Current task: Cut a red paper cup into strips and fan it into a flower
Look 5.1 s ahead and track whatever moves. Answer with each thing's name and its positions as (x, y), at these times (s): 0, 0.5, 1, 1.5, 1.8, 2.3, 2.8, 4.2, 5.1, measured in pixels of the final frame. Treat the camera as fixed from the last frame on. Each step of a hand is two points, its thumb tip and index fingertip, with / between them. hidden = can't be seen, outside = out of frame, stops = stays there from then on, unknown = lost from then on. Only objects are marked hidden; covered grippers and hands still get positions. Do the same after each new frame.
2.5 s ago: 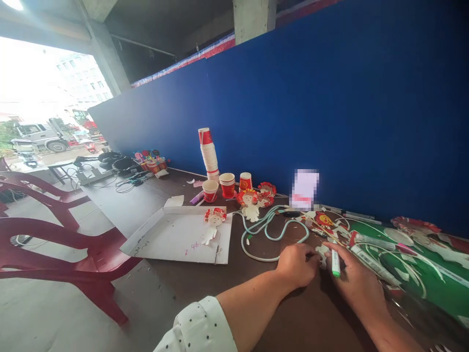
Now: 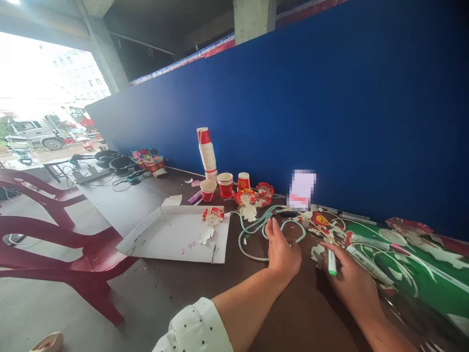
white marker with green end: (332, 263) (332, 262) (332, 262) (331, 264) (331, 263) (330, 264) (331, 264) (332, 262) (360, 250)
left hand: (293, 244)/(276, 220) (302, 251)/(305, 238) (312, 262)/(322, 259) (311, 264)/(321, 265) (312, 265)/(320, 266) (313, 268)/(320, 269) (313, 264)/(322, 262) (311, 266)/(320, 267) (296, 239)/(304, 236)
right hand: (325, 256)/(321, 243) (326, 257)/(321, 243) (325, 255)/(321, 244) (324, 256)/(318, 244) (325, 256)/(319, 243) (324, 256)/(319, 245) (325, 256)/(320, 244) (328, 257)/(321, 242) (348, 238)/(347, 226)

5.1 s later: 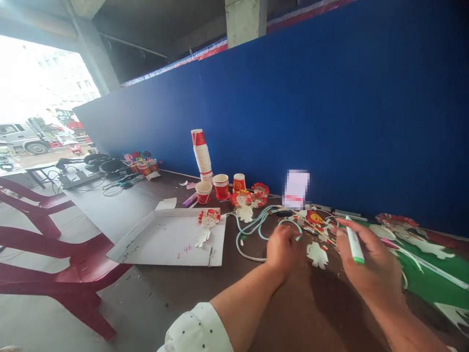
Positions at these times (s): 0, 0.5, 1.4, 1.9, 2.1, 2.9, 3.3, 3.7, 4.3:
white marker with green end: (355, 244) (329, 256) (311, 248) (311, 248) (311, 248) (311, 248) (311, 248) (311, 248) hidden
red paper cup: (221, 184) (221, 184) (219, 184) (219, 178) (221, 178) (225, 184) (221, 174) (281, 164) (335, 235)
right hand: (343, 233)/(341, 222) (330, 250)/(325, 235) (331, 250)/(328, 235) (330, 247)/(325, 237) (331, 247)/(325, 238) (332, 247)/(325, 239) (329, 247)/(323, 238) (326, 241)/(324, 232) (329, 240)/(325, 231)

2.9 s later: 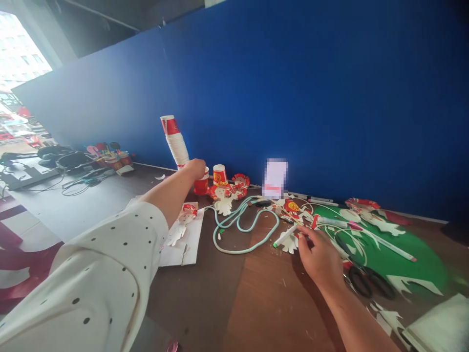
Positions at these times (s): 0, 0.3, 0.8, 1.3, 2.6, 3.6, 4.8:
red paper cup: (202, 177) (197, 167) (253, 153) (306, 224) (289, 212) (282, 205) (277, 215)
black scissors: (362, 279) (362, 279) (362, 279) (362, 279) (365, 246) (324, 223) (313, 226)
left hand: (201, 175)/(201, 174) (198, 165)/(197, 159) (239, 158)/(239, 162) (295, 237)/(294, 234) (282, 226)/(281, 223) (277, 221)/(276, 221) (284, 224)/(280, 208)
right hand: (303, 234)/(298, 226) (301, 234)/(296, 226) (298, 229)/(297, 220) (299, 229)/(297, 220) (367, 255)/(370, 243) (319, 221)/(316, 215) (300, 232)/(303, 219)

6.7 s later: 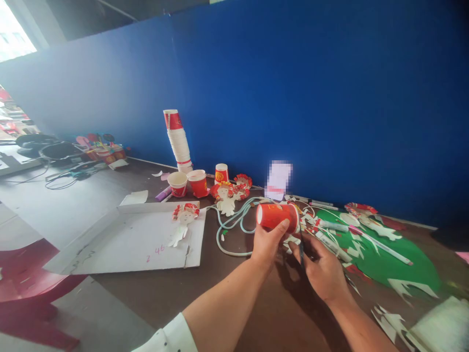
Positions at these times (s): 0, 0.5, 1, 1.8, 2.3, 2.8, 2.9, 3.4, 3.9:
red paper cup: (278, 217) (287, 223) (297, 228) (277, 216) (273, 215) (273, 217) (274, 218) (272, 215) (276, 217)
black scissors: (301, 248) (328, 234) (328, 235) (311, 243) (301, 253) (297, 253) (296, 253) (298, 251) (300, 252)
left hand: (288, 221)/(282, 213) (304, 234)/(285, 214) (314, 244)/(289, 219) (287, 220)/(278, 209) (284, 218)/(275, 209) (284, 218)/(276, 210) (284, 218)/(275, 211) (283, 217)/(272, 208) (286, 221)/(279, 211)
right hand: (291, 247)/(293, 233) (308, 236)/(316, 226) (307, 237)/(315, 229) (298, 241)/(295, 229) (288, 250)/(283, 235) (284, 249)/(281, 243) (284, 249)/(281, 244) (284, 249)/(281, 247) (287, 247)/(284, 244)

